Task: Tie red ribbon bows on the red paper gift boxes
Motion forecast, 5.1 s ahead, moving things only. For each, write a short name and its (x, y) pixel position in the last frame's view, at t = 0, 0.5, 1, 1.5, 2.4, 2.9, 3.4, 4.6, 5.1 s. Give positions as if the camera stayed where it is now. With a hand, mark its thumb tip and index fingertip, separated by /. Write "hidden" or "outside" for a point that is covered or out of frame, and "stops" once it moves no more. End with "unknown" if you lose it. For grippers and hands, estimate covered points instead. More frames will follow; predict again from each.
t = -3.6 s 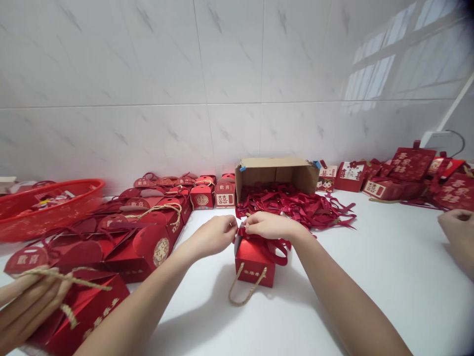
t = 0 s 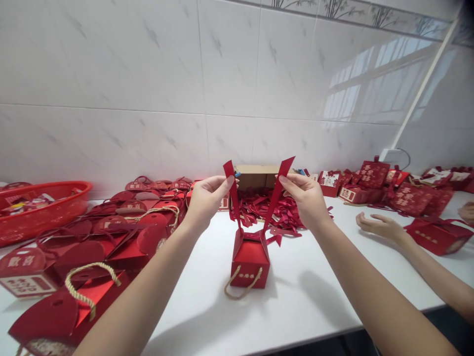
red paper gift box with gold rope handles: (250, 262) (253, 268) (253, 268) (253, 268) (253, 268) (253, 267) (253, 266) (256, 271) (256, 271)
red satin ribbon: (252, 235) (254, 236) (254, 211) (243, 215) (251, 246) (251, 245) (252, 248) (253, 250) (271, 245)
left hand: (237, 177)/(238, 182) (246, 176)/(247, 188) (258, 195)/(256, 206) (247, 196)/(254, 214) (203, 261)/(190, 269) (245, 249)/(240, 239) (249, 253)/(233, 242) (248, 252)/(236, 242) (269, 251)/(271, 245)
right hand: (281, 178)/(278, 177) (278, 181)/(276, 182) (264, 186)/(257, 204) (261, 211)/(252, 212) (311, 242)/(309, 234) (255, 260)/(256, 232) (264, 247)/(271, 249) (277, 250)/(287, 262) (281, 240)/(279, 240)

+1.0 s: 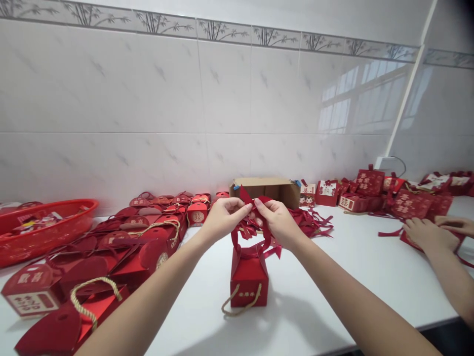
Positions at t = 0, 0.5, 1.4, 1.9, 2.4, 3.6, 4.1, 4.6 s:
red satin ribbon: (248, 222) (239, 227) (249, 258) (249, 258) (250, 260) (251, 263) (267, 256) (260, 251)
left hand: (252, 208)/(250, 218) (241, 209)/(248, 225) (203, 274)/(189, 284) (243, 261)/(238, 251) (247, 265)/(232, 255) (245, 265)/(234, 254) (265, 262)/(268, 256) (257, 246)/(258, 245)
right hand: (256, 199)/(251, 216) (255, 222)/(248, 224) (308, 253)/(307, 245) (252, 272)/(254, 244) (262, 259)/(269, 261) (273, 261)/(284, 273) (275, 250)/(274, 251) (277, 260)/(284, 261)

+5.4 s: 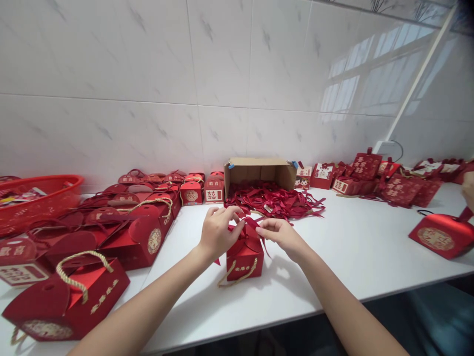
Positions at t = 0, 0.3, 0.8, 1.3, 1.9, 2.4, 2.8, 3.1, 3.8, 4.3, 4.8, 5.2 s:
red paper gift box with gold rope handles: (244, 257) (244, 257) (244, 257) (244, 257) (244, 257) (244, 257) (244, 257) (244, 257) (240, 261) (239, 268) stops
red satin ribbon: (250, 228) (249, 230) (243, 233) (242, 233) (251, 232) (246, 232) (243, 232) (244, 233) (245, 235) (245, 243) (244, 243) (241, 247)
left hand: (241, 219)/(241, 214) (244, 221)/(244, 213) (234, 229)/(232, 229) (221, 224)/(226, 225) (255, 209)/(265, 207) (244, 231)/(242, 234) (241, 234)/(240, 233) (239, 233)/(241, 233) (241, 236)/(243, 236) (238, 241)/(243, 243) (235, 240)/(241, 243) (231, 237)/(236, 240)
right hand: (257, 230)/(259, 233) (247, 232)/(243, 228) (245, 233)/(242, 232) (247, 233)/(247, 234) (241, 233)/(243, 244) (245, 227)/(251, 238) (245, 230)/(243, 231) (245, 235)/(244, 236) (246, 233)/(241, 236) (257, 244)/(252, 239) (248, 234)/(242, 228) (247, 251)/(244, 248)

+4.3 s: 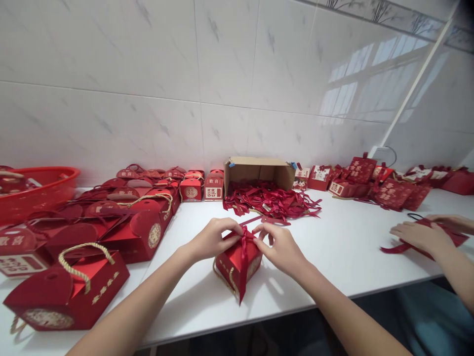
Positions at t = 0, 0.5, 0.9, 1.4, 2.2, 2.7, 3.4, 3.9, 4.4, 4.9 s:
left hand: (239, 236)/(244, 239) (236, 236)/(241, 238) (232, 233)/(237, 236) (231, 231)/(234, 235) (237, 241)/(234, 238) (232, 232)/(240, 230) (244, 230)/(236, 238) (247, 233)/(229, 237) (246, 239)/(232, 244) (246, 242)/(239, 238)
right hand: (258, 240)/(253, 235) (249, 230)/(243, 224) (247, 247)/(244, 244) (246, 249)/(240, 243) (251, 249)/(236, 257) (252, 251)/(235, 259) (257, 233)/(253, 228) (257, 230)/(258, 234) (258, 229)/(267, 235) (254, 231)/(257, 237)

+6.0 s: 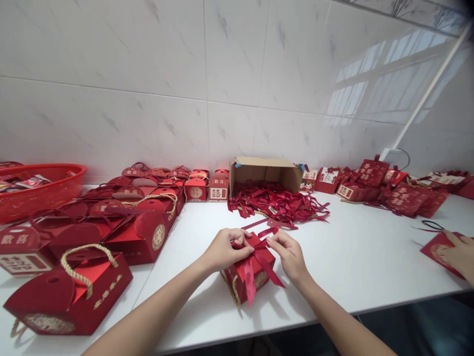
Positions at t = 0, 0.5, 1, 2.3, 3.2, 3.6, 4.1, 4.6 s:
red paper gift box with gold rope handles: (247, 270) (250, 268) (339, 234) (376, 219) stops
red satin ribbon: (255, 251) (252, 251) (337, 220) (380, 207) stops
red paper gift box with gold rope handles: (70, 294) (70, 294) (70, 294) hidden (240, 249) (241, 249) (241, 248) (246, 255)
red satin ribbon: hidden hidden hidden hidden (274, 225) (290, 199) (382, 129) (324, 267)
left hand: (253, 249)/(233, 247) (248, 233)/(250, 246) (252, 248)/(252, 227) unknown
right hand: (268, 238)/(274, 250) (266, 291)/(257, 234) (315, 252)/(362, 243) (317, 263)/(324, 248) (278, 229)/(272, 228) (292, 181)/(290, 181) (425, 92)/(408, 84) (281, 224)/(287, 237)

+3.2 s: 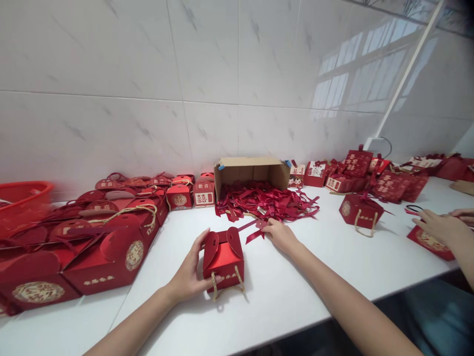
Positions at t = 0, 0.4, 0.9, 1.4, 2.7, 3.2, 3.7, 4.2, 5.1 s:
red paper gift box with gold rope handles: (224, 261) (225, 261) (225, 260) (227, 270) (224, 273) (223, 276) (225, 274) (224, 278) (225, 274)
red satin ribbon: (263, 228) (276, 201) (357, 122) (310, 276) (279, 268) (259, 267) (241, 250) (228, 271) (222, 245)
left hand: (217, 274)/(208, 231) (220, 273)/(210, 231) (221, 274)/(210, 232) (208, 296)/(216, 235) (227, 244)/(226, 252) (212, 243)/(208, 239) (207, 261)/(205, 254) (200, 258)/(203, 245) (175, 264)/(172, 268)
right hand: (267, 232)/(261, 232) (275, 182)/(274, 181) (396, 79)/(378, 72) (263, 232)/(270, 246) (239, 235)/(244, 245) (237, 212)/(236, 219) (276, 185)/(271, 200) (221, 242)/(223, 258) (241, 237)/(235, 235)

